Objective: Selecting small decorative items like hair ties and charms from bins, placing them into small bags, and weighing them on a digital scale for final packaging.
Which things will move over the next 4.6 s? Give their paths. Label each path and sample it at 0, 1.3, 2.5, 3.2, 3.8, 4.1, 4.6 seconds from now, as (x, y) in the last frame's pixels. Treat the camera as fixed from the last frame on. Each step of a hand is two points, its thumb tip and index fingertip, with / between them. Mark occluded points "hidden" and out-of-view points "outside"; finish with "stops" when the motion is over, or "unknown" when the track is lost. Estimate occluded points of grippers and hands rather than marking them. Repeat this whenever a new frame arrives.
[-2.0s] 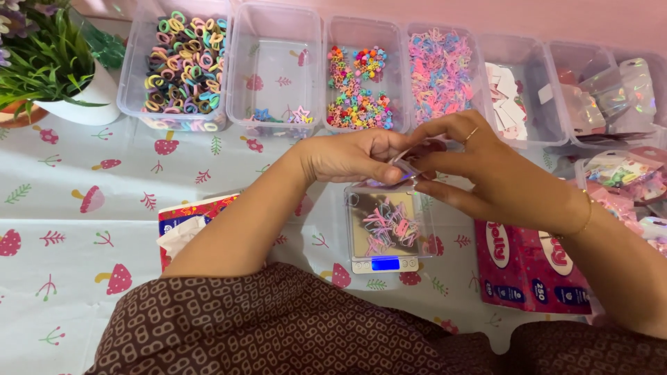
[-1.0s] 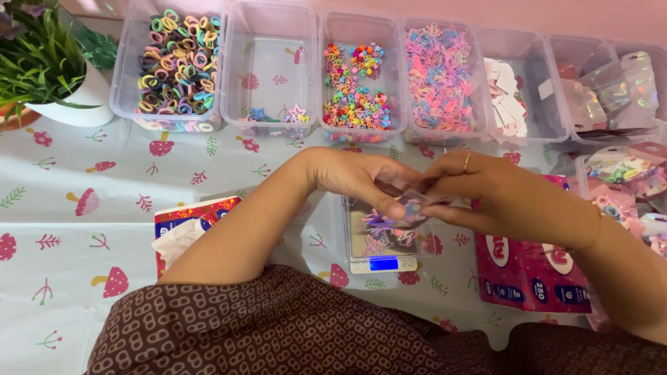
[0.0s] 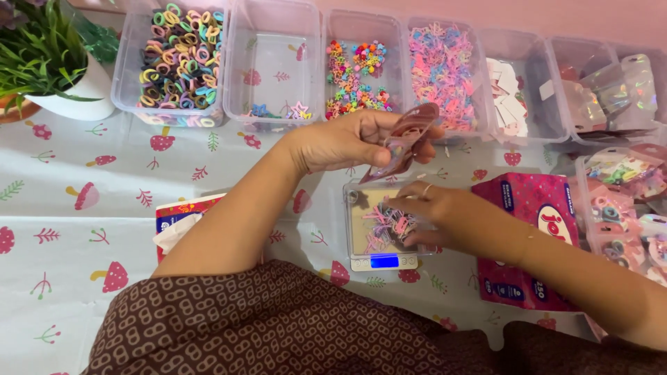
pink holographic zip pouch: (402, 144) (403, 175) (398, 189) (401, 184) (397, 174) (397, 174) (402, 169)
bunch of small pastel elastic bands: (391, 223) (411, 176) (395, 221) stops
left hand: (387, 163)/(433, 132) (391, 195)/(422, 177) (390, 205)/(412, 198) (384, 206)/(409, 195) (383, 197)/(422, 170) stops
right hand: (409, 243)/(388, 206) (441, 179)/(421, 169) (445, 182)/(420, 174) (436, 189)/(435, 180) (446, 219)/(434, 209) (423, 252)/(401, 222) (422, 239)/(395, 206)

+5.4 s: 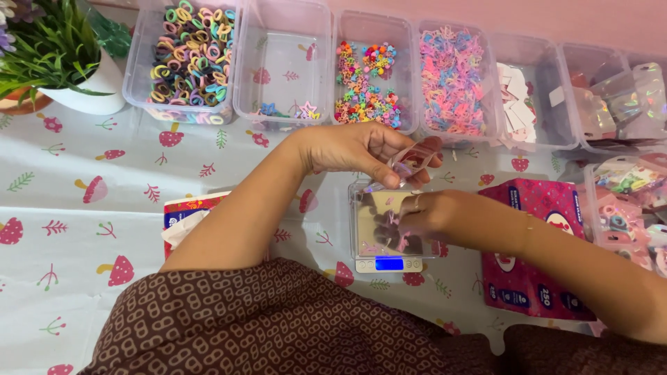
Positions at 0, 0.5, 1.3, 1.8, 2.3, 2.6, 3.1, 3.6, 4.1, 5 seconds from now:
pink holographic zip pouch: (410, 166) (398, 178) (396, 183) (396, 182) (404, 174) (404, 173) (396, 178) (402, 181) (399, 180) (397, 160)
bunch of small pastel elastic bands: (404, 227) (409, 173) (401, 181) (401, 181) (403, 175) (403, 173) (399, 178) (401, 185) (400, 182) (395, 159)
left hand: (392, 188)/(426, 164) (391, 194)/(422, 177) (390, 196)/(417, 189) (386, 194)/(416, 187) (388, 192)/(425, 179) (385, 190)/(417, 181) (390, 190)/(416, 183) (390, 204)/(414, 193) (386, 200)/(419, 186) (384, 183)/(426, 159)
right hand: (409, 234)/(412, 229) (439, 176)/(418, 169) (432, 183)/(415, 171) (439, 189)/(417, 173) (451, 177)/(461, 146) (440, 184)/(443, 166) (424, 192)/(413, 180) (422, 205)/(412, 199) (437, 190)/(428, 181) (394, 230)/(390, 219)

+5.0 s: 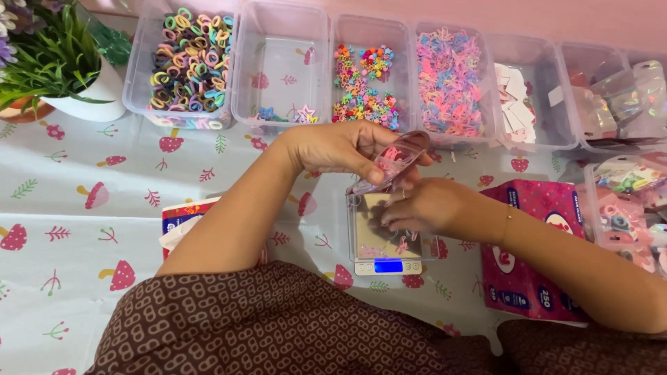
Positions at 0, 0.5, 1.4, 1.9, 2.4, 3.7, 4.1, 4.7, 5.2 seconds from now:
left hand: (381, 185)/(422, 161) (379, 181)/(420, 157) (379, 182)/(418, 161) (378, 184)/(415, 161) (380, 183)/(418, 155) (379, 182)/(409, 168) (383, 182)/(414, 168) stops
right hand: (393, 232)/(389, 221) (392, 217)/(381, 220) (397, 253)/(373, 218) (394, 242)/(390, 240) (455, 189)/(433, 183) (419, 249)/(383, 207) (406, 224)/(397, 209) (408, 232)/(401, 202) (386, 238)/(386, 225)

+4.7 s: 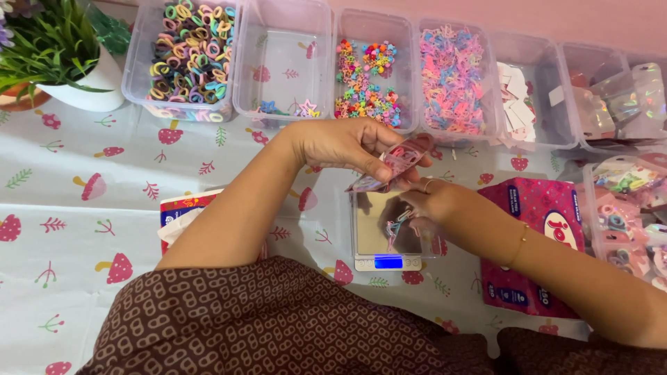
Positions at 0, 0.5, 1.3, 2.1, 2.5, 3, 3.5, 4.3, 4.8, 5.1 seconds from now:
left hand: (387, 179)/(418, 164) (386, 181)/(419, 164) (386, 184)/(413, 173) (390, 182)/(417, 172) (388, 177)/(421, 161) (389, 178)/(425, 155) (389, 178)/(423, 158) (387, 176)/(420, 156) (393, 181)/(424, 166) (396, 161)/(426, 149)
right hand: (409, 230)/(402, 200) (387, 237)/(387, 223) (433, 157)/(428, 145) (423, 182)/(404, 182) (443, 160)/(436, 153) (419, 240)/(393, 198) (414, 238)/(404, 215) (430, 221)/(427, 222) (423, 155)/(416, 147) (446, 160)/(404, 152)

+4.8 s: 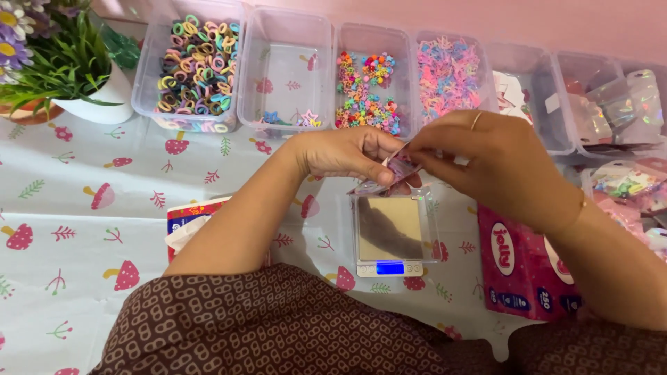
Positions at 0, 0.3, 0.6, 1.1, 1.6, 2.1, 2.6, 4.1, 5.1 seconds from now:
pink holographic zip pouch: (396, 170) (394, 156) (392, 151) (395, 110) (385, 74) (392, 69) (383, 72) (384, 81) (413, 99)
bunch of small pastel elastic bands: (399, 169) (390, 165) (384, 165) (391, 123) (384, 91) (391, 89) (388, 84) (386, 98) (416, 112)
left hand: (390, 184)/(420, 169) (393, 165)/(422, 153) (399, 154)/(423, 148) (401, 85)/(419, 124) (380, 73)/(388, 90) (371, 75)/(376, 69) (378, 70)/(373, 58) (381, 73)/(379, 63) (384, 93)/(381, 84)
right hand: (418, 159)/(411, 151) (440, 164)/(399, 156) (411, 158)/(415, 141) (405, 108)/(403, 106) (398, 81)/(398, 73) (387, 75)/(396, 60) (397, 70)/(400, 48) (393, 75)/(392, 68) (409, 96)/(421, 88)

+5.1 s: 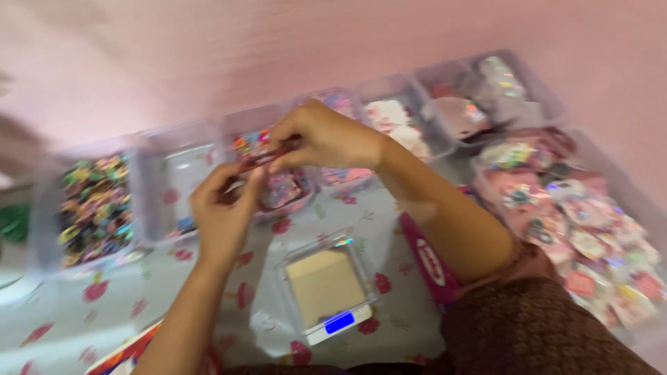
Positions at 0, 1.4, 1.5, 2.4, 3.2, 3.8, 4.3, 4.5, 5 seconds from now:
pink holographic zip pouch: (275, 177) (497, 193) stops
bunch of small pastel elastic bands: (279, 189) (493, 197) stops
clear-front holographic zip pouch: (480, 96) (480, 96) (480, 96) (463, 75) (256, 154) (231, 158) (228, 166) (226, 169) (229, 177)
left hand: (262, 174)/(255, 169) (244, 178)/(247, 170) (244, 179)/(247, 171) (250, 171)/(255, 165) (254, 179)/(254, 171) (232, 165)/(245, 166) (240, 166)/(246, 177) (233, 165)/(243, 180) (237, 176)/(230, 196)
right hand: (277, 173)/(283, 163) (506, 109)/(500, 103) (492, 94)/(484, 87) (474, 72)/(481, 69) (255, 139)/(253, 118) (245, 168)/(235, 153) (242, 170)/(229, 161) (242, 165)/(231, 164) (243, 172)/(236, 165)

